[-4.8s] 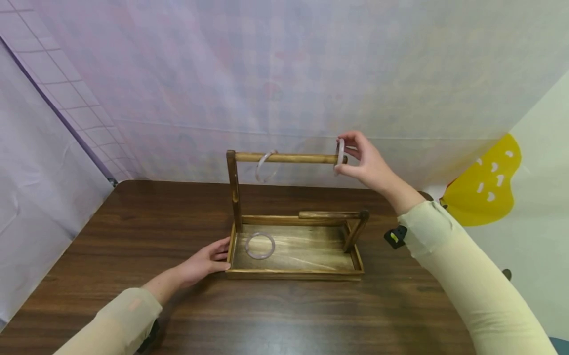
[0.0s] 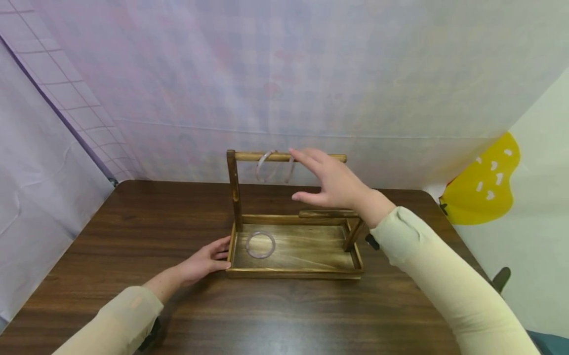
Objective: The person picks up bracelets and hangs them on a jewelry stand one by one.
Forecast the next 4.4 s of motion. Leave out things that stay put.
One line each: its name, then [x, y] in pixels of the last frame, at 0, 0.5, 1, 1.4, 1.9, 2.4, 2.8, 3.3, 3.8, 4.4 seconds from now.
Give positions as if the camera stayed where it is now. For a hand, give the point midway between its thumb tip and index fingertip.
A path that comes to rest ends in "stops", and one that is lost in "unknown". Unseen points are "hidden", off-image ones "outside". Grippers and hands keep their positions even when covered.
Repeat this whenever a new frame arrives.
right hand: [298, 174] [294, 191] [286, 209] [276, 223] [268, 234] [262, 241] stops

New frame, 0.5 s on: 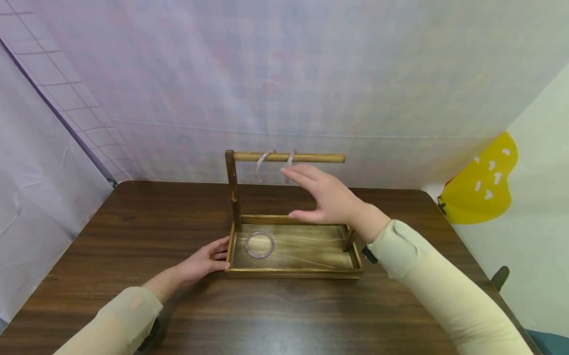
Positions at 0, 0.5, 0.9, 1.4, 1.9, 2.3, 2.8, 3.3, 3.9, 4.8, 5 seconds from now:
right hand: [293, 191] [285, 208] [274, 223] [267, 234] [261, 241] [262, 242] [260, 245] [260, 244] [264, 245] [270, 243] [270, 242]

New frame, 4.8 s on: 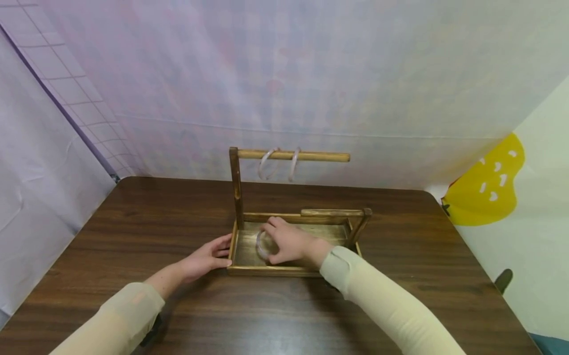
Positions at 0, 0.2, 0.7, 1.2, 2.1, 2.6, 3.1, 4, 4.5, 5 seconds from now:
pale translucent bangle: [266, 246] [266, 245] [267, 245] [268, 244] [268, 240] [266, 237] [268, 233] [278, 222] [289, 212] [303, 206]
right hand: [273, 241] [272, 240] [274, 241] [275, 241] [271, 238] [270, 236] [273, 232] [284, 221] [295, 211] [308, 204]

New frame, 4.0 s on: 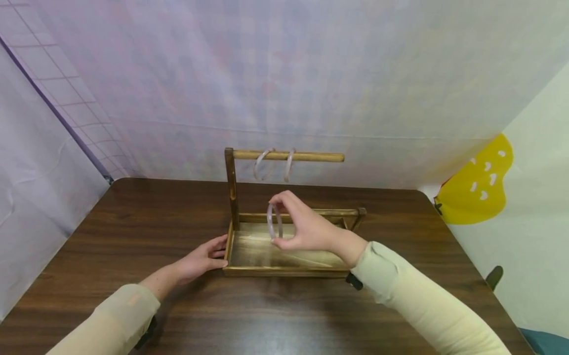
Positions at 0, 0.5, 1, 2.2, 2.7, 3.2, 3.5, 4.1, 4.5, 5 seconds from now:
pale translucent bangle: [274, 222] [285, 212] [298, 206] [328, 191] [338, 185] [346, 177] [347, 172] [348, 164] [345, 160] [340, 158]
right hand: [280, 221] [290, 211] [303, 204] [333, 189] [343, 183] [351, 175] [352, 170] [352, 162] [349, 159] [342, 158]

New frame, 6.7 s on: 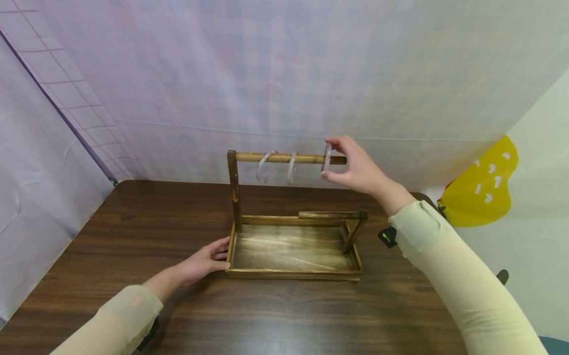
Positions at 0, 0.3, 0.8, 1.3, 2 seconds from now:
pale translucent bangle: [326, 159] [324, 159] [320, 159] [315, 161] [311, 165]
right hand: [331, 157] [329, 157] [325, 158] [320, 160] [315, 163]

